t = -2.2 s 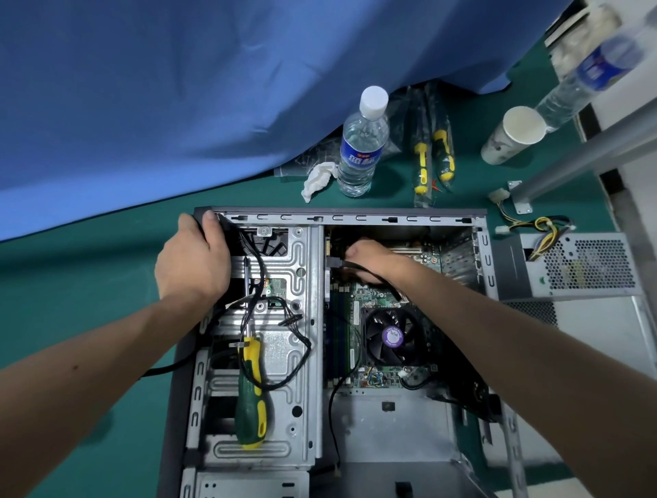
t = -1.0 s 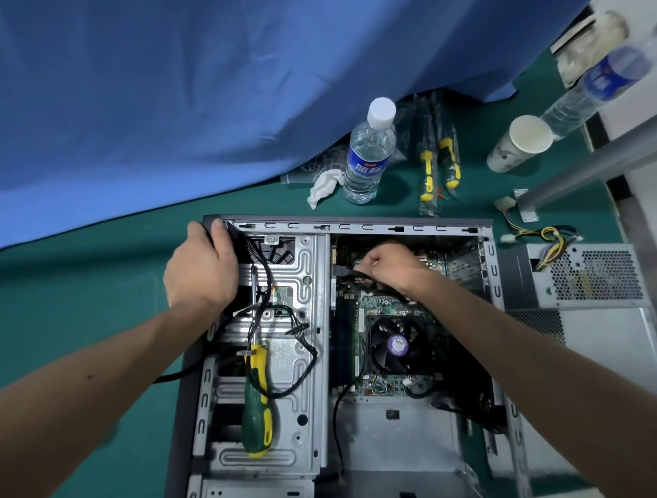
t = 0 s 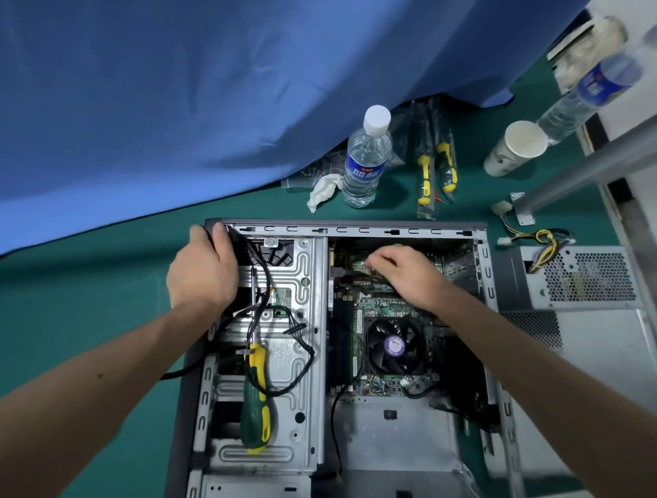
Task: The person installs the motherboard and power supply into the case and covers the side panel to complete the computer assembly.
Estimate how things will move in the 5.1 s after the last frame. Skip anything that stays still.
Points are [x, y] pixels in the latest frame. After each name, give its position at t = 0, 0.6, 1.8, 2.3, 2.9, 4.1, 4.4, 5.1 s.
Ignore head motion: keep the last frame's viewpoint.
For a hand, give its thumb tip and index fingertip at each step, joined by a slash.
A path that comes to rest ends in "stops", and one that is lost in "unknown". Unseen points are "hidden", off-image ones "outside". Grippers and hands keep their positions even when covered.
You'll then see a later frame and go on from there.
black SATA power cable with multiple connectors: [297, 331] [297, 331] [301, 325] [303, 352] [570, 367] [469, 412] [433, 374] [444, 478]
black SATA data cable: [361, 274] [369, 285] [390, 284] stops
left hand: [212, 223]/[206, 249] [213, 222]/[209, 250] [270, 313]/[253, 294] [223, 321]/[211, 331] [584, 462]/[548, 489] [266, 353]/[284, 339] [228, 364]/[285, 332] [353, 411]/[375, 397]
right hand: [365, 264]/[360, 271] [351, 276]/[351, 277] [440, 382]/[437, 334] [480, 415]/[475, 368] [656, 442]/[616, 401] [578, 403]/[596, 411] [504, 397]/[509, 359] [529, 376]/[530, 373]

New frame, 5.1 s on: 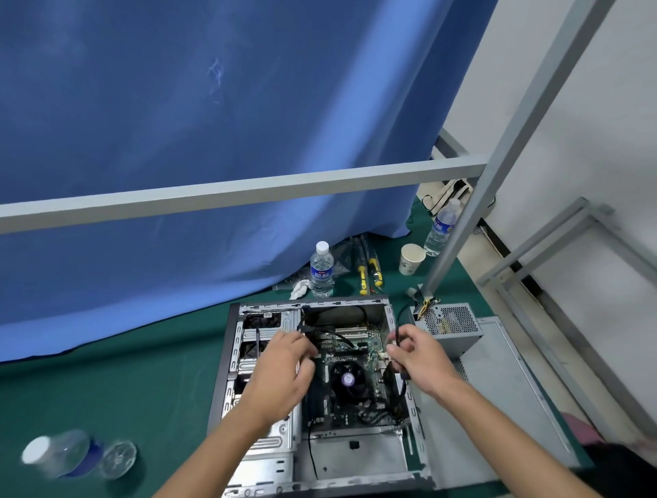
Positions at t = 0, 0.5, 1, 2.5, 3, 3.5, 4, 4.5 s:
black SATA power cable with multiple connectors: [359, 409] [385, 439] [388, 430] [371, 391] [376, 366] [374, 363] [372, 362] [366, 359]
left hand: [306, 352]/[317, 353] [335, 344]/[337, 338] [346, 350]/[353, 347] [320, 375]/[323, 365] [317, 361]/[313, 358] [320, 355]/[311, 360] [314, 350]/[304, 354] [304, 336]/[296, 336]
right hand: [387, 345]/[387, 343] [408, 328]/[399, 347] [429, 326]/[419, 326] [394, 332]/[398, 321] [385, 315]/[385, 301] [376, 310]/[370, 301] [378, 305]/[372, 294] [352, 314]/[347, 302]

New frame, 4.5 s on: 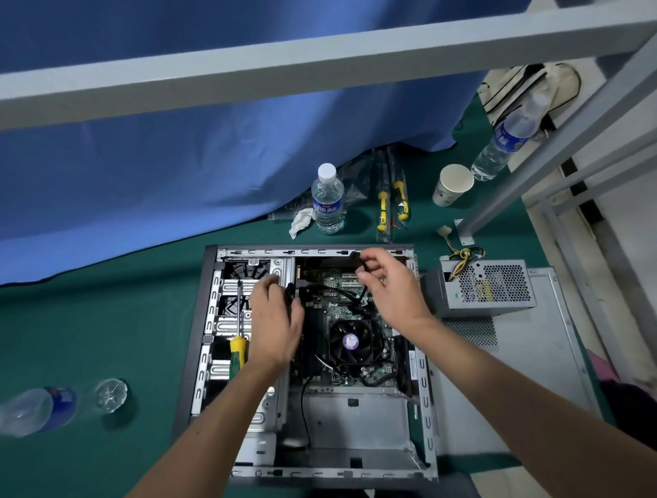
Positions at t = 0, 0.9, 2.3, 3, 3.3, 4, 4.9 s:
black SATA power cable with multiple connectors: [375, 334] [343, 362] [342, 369] [341, 367] [339, 367] [343, 369] [337, 369]
right hand: [361, 274]/[355, 258] [327, 273]/[318, 260] [309, 273]/[306, 264] [307, 272]/[305, 263] [307, 272]/[304, 263] [306, 272]/[306, 265] [301, 270]/[301, 278]

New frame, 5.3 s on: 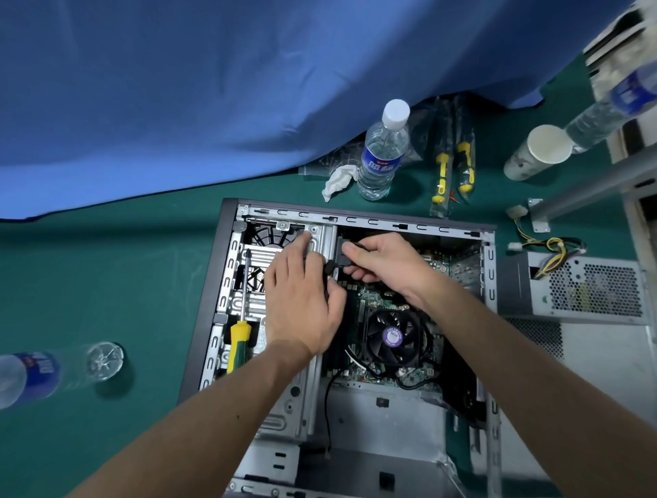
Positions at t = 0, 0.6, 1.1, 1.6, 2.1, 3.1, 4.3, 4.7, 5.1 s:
black SATA power cable with multiple connectors: [378, 374] [378, 375] [423, 338] [410, 319] [409, 323] [380, 323] [377, 310] [379, 309] [372, 290]
left hand: [329, 281]/[319, 274] [329, 280]/[319, 274] [340, 291]/[328, 287] [350, 379]/[339, 372] [349, 375]/[333, 374] [326, 301]/[324, 265] [324, 300]/[325, 264] stops
right hand: [343, 247]/[343, 260] [345, 260]/[349, 270] [391, 257]/[397, 253] [430, 375]/[416, 336] [408, 392]/[394, 357] [333, 414]/[353, 394] [325, 391]/[317, 383] [334, 355]/[327, 355] [343, 319]/[335, 324]

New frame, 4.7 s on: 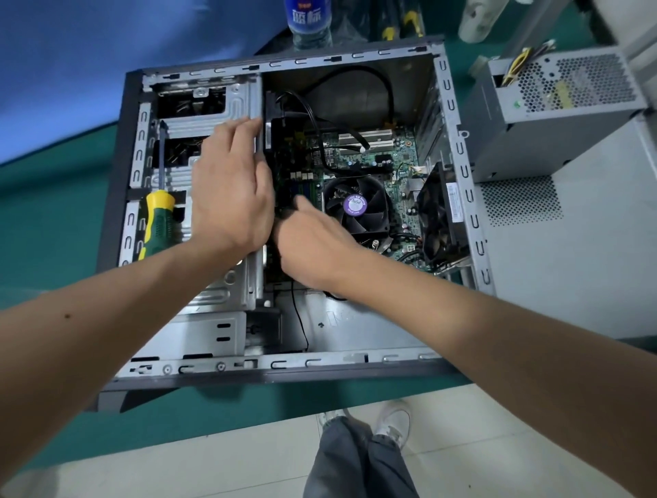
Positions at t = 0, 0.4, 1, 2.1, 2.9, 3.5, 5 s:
black SATA power cable with multiple connectors: [331, 171] [322, 158] [329, 152] [334, 159] stops
left hand: [253, 150]/[251, 115] [248, 151]/[249, 120] [233, 163]/[242, 123] stops
right hand: [291, 236]/[283, 240] [298, 202]/[289, 208] [302, 196]/[294, 194] [296, 202]/[293, 203] [280, 207]/[283, 199] [286, 205]/[289, 200] [278, 207]/[276, 208]

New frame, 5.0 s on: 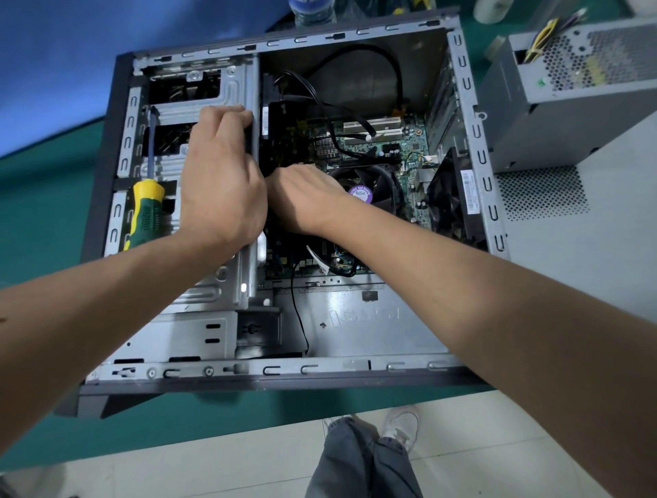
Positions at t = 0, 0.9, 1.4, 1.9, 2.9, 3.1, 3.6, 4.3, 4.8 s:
black SATA power cable with multiple connectors: [341, 151] [341, 150] [341, 151] [339, 148] [342, 149] [340, 147] [326, 149] [351, 147] [344, 143]
left hand: [229, 151]/[237, 108] [232, 153]/[239, 108] [234, 155]/[239, 110] [233, 156]/[238, 110] [231, 153]/[237, 107] [234, 156]/[240, 110] [236, 156]/[240, 111] stops
right hand: [277, 199]/[276, 200] [269, 200]/[266, 209] [271, 202]/[270, 213] [275, 198]/[270, 210] [269, 194]/[267, 208] [274, 191]/[272, 205] [337, 133]/[337, 137] [305, 250]/[291, 256] [344, 154]/[364, 150]

